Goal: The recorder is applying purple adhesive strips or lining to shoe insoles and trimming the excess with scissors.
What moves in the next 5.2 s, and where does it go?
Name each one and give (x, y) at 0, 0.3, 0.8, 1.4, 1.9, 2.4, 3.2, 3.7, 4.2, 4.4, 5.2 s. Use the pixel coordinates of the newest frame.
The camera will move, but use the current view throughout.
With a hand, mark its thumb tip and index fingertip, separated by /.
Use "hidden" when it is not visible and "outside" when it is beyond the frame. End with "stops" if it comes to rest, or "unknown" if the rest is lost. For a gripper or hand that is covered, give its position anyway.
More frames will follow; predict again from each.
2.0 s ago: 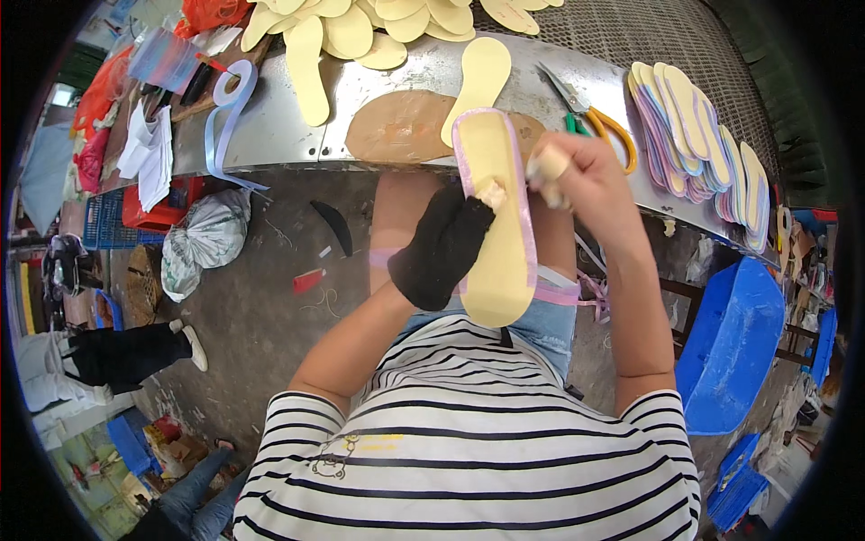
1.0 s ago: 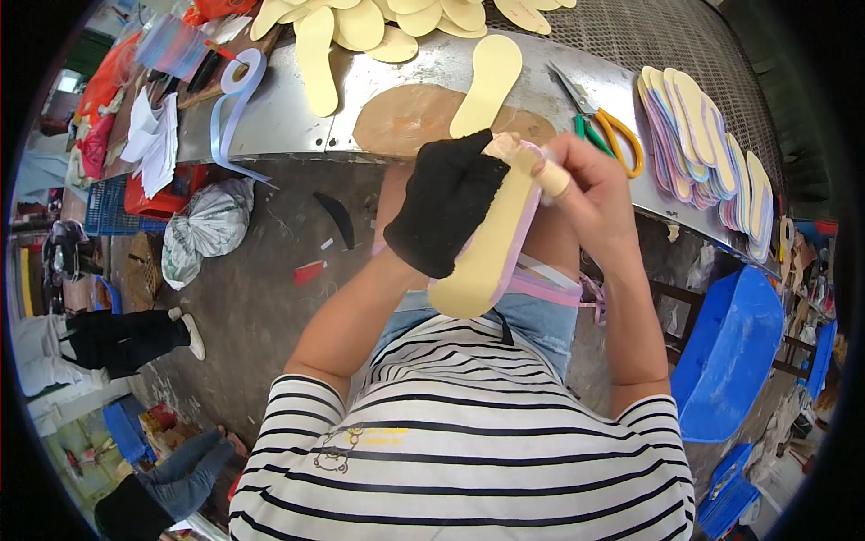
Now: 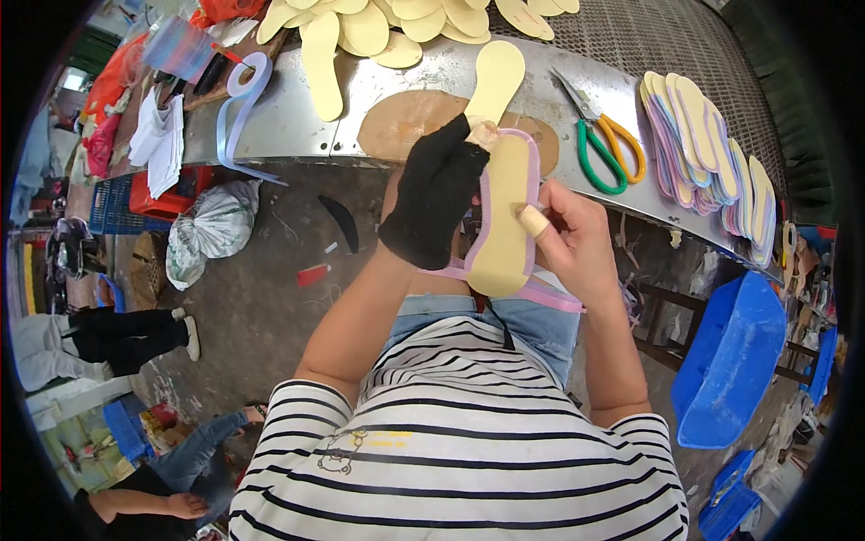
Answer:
yellow insole with pink-purple trim: (506, 214) (506, 236) (518, 253) (512, 231) (524, 231) (513, 221) (546, 240) (551, 239) (549, 241) (547, 236) (684, 125)
green and orange handled scissors: (595, 124) (595, 124) (595, 124) (595, 124) (595, 124) (595, 124) (647, 128) (635, 132) (671, 148) (640, 123) (594, 124)
left hand: (485, 130)/(494, 141) (508, 153)/(509, 169) (525, 224)/(536, 216) (525, 160)/(531, 170) (527, 200)/(550, 225) (517, 198)/(530, 218) (555, 218)/(556, 219) (558, 214)/(556, 217) (560, 217)/(558, 219) (553, 216)/(551, 219) (460, 126)/(470, 124)
right hand: (523, 216)/(537, 218) (556, 165)/(550, 180) (567, 146)/(550, 153) (565, 151)/(557, 158) (579, 150)/(572, 153) (553, 164)/(550, 146) (643, 148)/(647, 123) (621, 146)/(634, 125) (639, 158)/(642, 139) (626, 130)/(631, 106) (722, 173)/(721, 160)

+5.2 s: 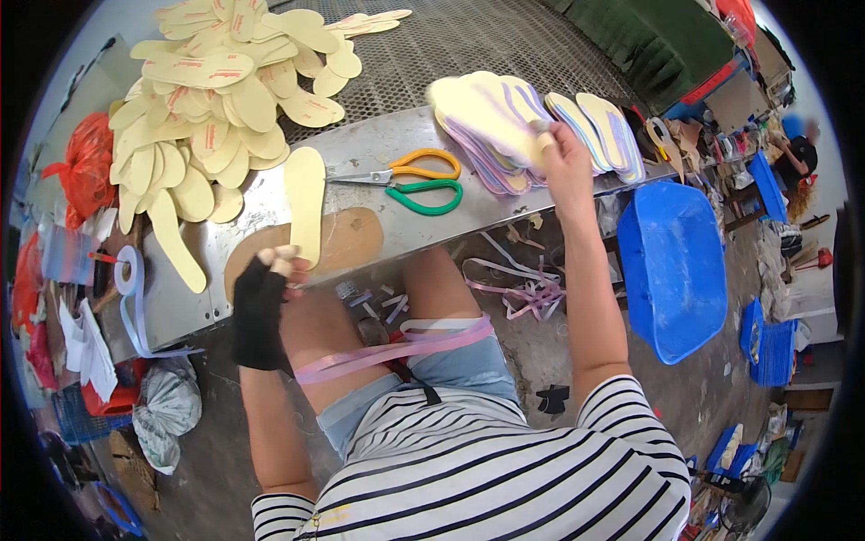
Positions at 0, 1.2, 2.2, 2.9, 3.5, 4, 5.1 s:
yellow insole with pink-purple trim: (489, 119) (506, 112) stops
purple ribbon strip: (439, 325) (321, 385) (595, 242) (424, 317) (353, 317) (356, 342) (344, 318)
pink ribbon strip: (395, 352) (348, 363) (395, 360) stops
left hand: (284, 261)/(293, 252) (261, 375)/(255, 375) (292, 382)/(287, 370) (310, 373)/(310, 360) (177, 387)/(171, 371) (282, 385)/(273, 379) (314, 304)/(314, 294)
right hand: (536, 142)/(532, 129) (367, 314)/(361, 309) (700, 227)/(701, 228) (564, 306)/(552, 247) (724, 248)/(716, 231) (458, 299)/(445, 296) (375, 334)/(378, 329)

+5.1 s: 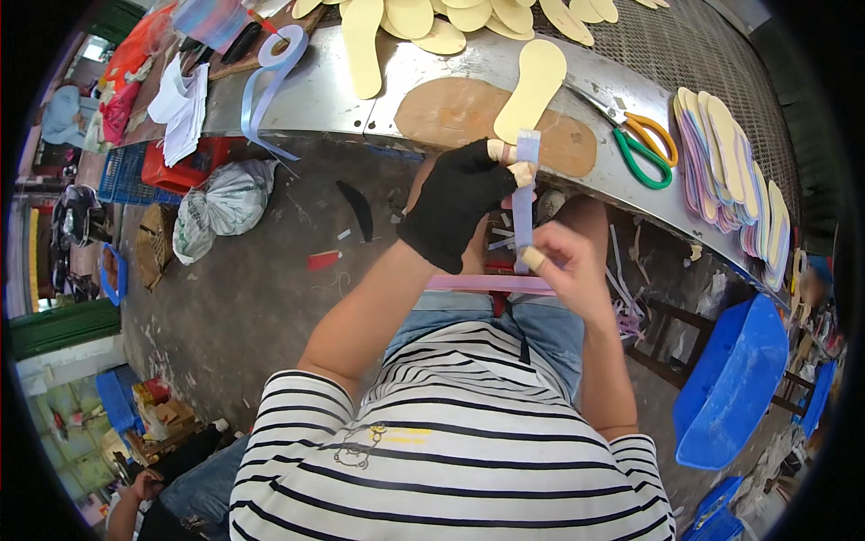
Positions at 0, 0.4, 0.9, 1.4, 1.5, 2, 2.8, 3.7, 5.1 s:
green and orange handled scissors: (627, 131) (624, 127) (594, 274) (571, 279) (593, 259) (627, 110) stops
purple ribbon strip: (523, 210) (523, 219) (508, 237) (499, 246) (518, 229) (557, 179) (597, 238) (606, 248) (601, 268)
plain yellow insole: (531, 91) (531, 91) (531, 91) (531, 91) (531, 91) (531, 91) (542, 94) (462, 103) (507, 91)
left hand: (521, 175)/(523, 166) (521, 211)/(527, 204) (513, 223)/(522, 221) (512, 232)/(516, 229) (513, 235)/(518, 230) (554, 187)/(551, 167) (534, 112)/(511, 83) (462, 98)/(479, 79) (611, 216)/(615, 198)
right hand: (535, 246)/(539, 243) (648, 153)/(651, 129) (585, 300)/(599, 279) (567, 303)/(584, 288) (584, 280)/(599, 272) (570, 196)/(567, 175) (631, 196)/(620, 182) (666, 196)/(648, 181) (643, 203)/(631, 188)

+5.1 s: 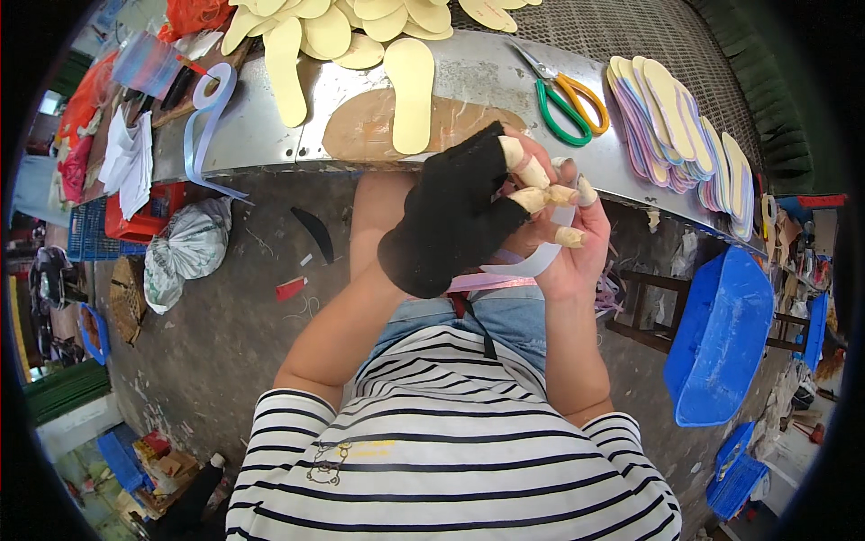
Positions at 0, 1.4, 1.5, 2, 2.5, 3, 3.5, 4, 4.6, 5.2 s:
purple ribbon strip: (545, 254) (507, 250) (525, 248) (494, 241) (504, 244) (473, 165) (470, 165) (443, 170) (466, 182) (470, 218)
plain yellow insole: (411, 95) (436, 134) (428, 146) (436, 169) (445, 169) (406, 153) (429, 160) (383, 139) (424, 143) (441, 159)
left hand: (540, 200)/(541, 180) (427, 136)/(429, 116) (426, 148)/(425, 127) (442, 182)/(438, 147) (447, 183)/(442, 145) (426, 122)/(431, 97) (435, 114)/(447, 85) (403, 117)/(423, 107) (469, 146)/(460, 136) (487, 181)/(468, 139)
right hand: (580, 180)/(563, 167) (514, 205)/(506, 198) (539, 185)/(531, 173) (508, 161)/(501, 148) (499, 164)/(512, 159) (491, 170)/(490, 162) (471, 190)/(477, 187) (474, 193)/(473, 185) (463, 203)/(469, 209) (469, 153)/(466, 149)

